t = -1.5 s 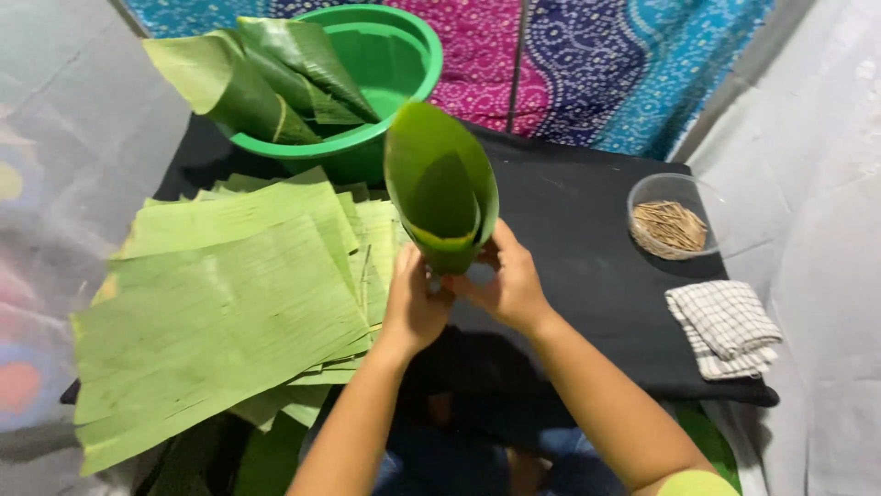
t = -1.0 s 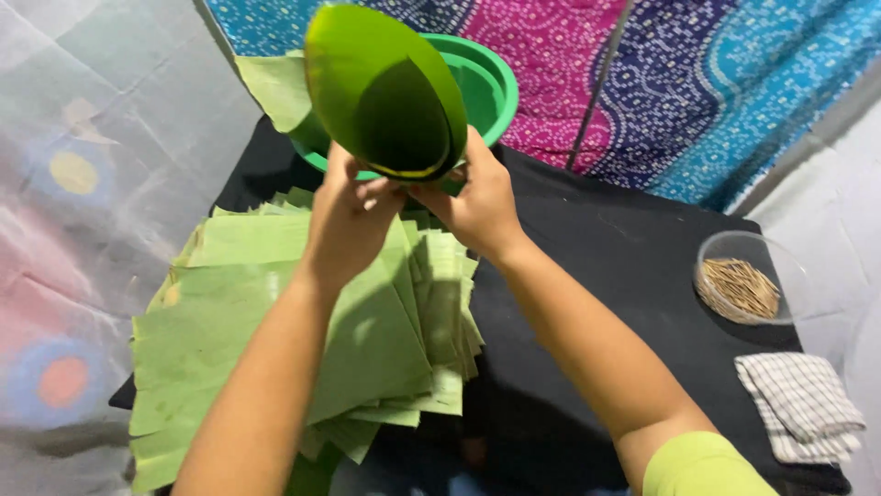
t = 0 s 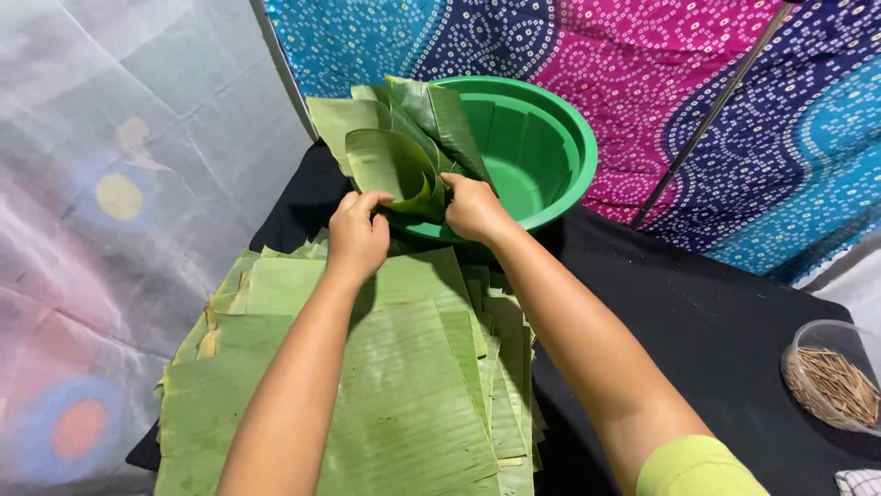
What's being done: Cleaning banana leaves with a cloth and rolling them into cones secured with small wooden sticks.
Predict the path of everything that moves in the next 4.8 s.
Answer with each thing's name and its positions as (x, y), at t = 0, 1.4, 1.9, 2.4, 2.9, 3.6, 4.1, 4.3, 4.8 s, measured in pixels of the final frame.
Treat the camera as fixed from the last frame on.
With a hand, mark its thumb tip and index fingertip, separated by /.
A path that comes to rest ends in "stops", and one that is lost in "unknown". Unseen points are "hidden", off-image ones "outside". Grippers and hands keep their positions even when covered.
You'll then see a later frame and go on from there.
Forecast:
flat banana leaf sheet: (337, 420) (334, 425) (573, 454) (683, 468) (686, 461) (700, 472) (692, 458) (681, 457) (686, 466)
white checkered cloth: (860, 484) (860, 484) (860, 484) (860, 484) (845, 482) (753, 433) (642, 454) (751, 471) (643, 404)
left hand: (378, 219)/(392, 202) outside/(211, 491) outside/(396, 460) (541, 490)/(561, 450) (551, 469)/(548, 445) (563, 475)/(570, 446) (556, 476)/(552, 439) (551, 472)/(547, 437) (552, 469)/(546, 422)
right hand: (454, 206)/(443, 174) (470, 429)/(470, 367) (717, 475)/(711, 441) outside/(800, 485) outside/(843, 490) outside/(780, 475) (656, 495)/(640, 470) outside/(752, 486) (648, 435)/(645, 415)

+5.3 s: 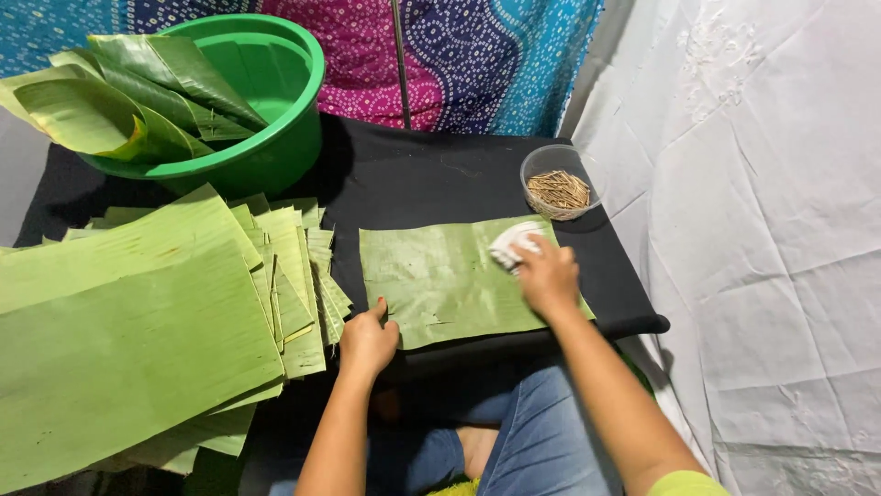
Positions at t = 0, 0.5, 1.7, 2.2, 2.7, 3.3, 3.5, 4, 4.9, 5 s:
flat banana leaf sheet: (471, 281) (477, 281) (464, 284) (471, 281) (457, 275) (452, 280) (449, 283) (482, 272) (464, 276) (463, 274)
white checkered cloth: (516, 245) (378, 260) (542, 293) (625, 274) (670, 290) stops
left hand: (386, 326)/(379, 303) (390, 327)/(381, 305) (391, 328)/(378, 304) (391, 329)/(388, 305) (373, 334)/(388, 288) (380, 288)/(380, 269) (371, 281)/(372, 263) (363, 239)/(359, 245) (401, 293)/(388, 271) (412, 326)/(403, 305)
right hand: (525, 269)/(512, 252) (392, 269)/(379, 260) (539, 303)/(519, 287) (608, 280)/(600, 253) (591, 306)/(558, 301) (563, 327)/(548, 299) (554, 325)/(538, 318) (594, 211)/(593, 212) (550, 243)/(552, 225) (560, 232)/(575, 201)

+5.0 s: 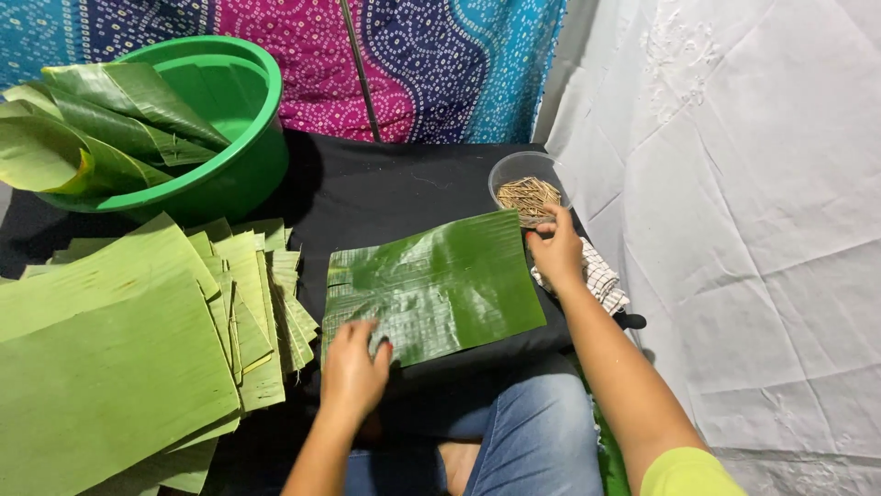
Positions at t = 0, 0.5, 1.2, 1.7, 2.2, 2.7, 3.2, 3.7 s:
white checkered cloth: (597, 278) (597, 278) (510, 271) (409, 310) (522, 270) (390, 285) (500, 243) (409, 252)
left hand: (385, 346)/(375, 325) (356, 373)/(338, 358) (332, 369)/(336, 340) (344, 364)/(338, 343) (348, 363)/(349, 338) (360, 353)/(347, 333) stops
right hand: (534, 240)/(547, 208) (535, 237)/(544, 200) (519, 254)/(514, 231) (386, 347)/(374, 321) (516, 283)/(505, 275) (383, 305)/(371, 294) (488, 239)/(494, 228) (411, 266)/(392, 260)

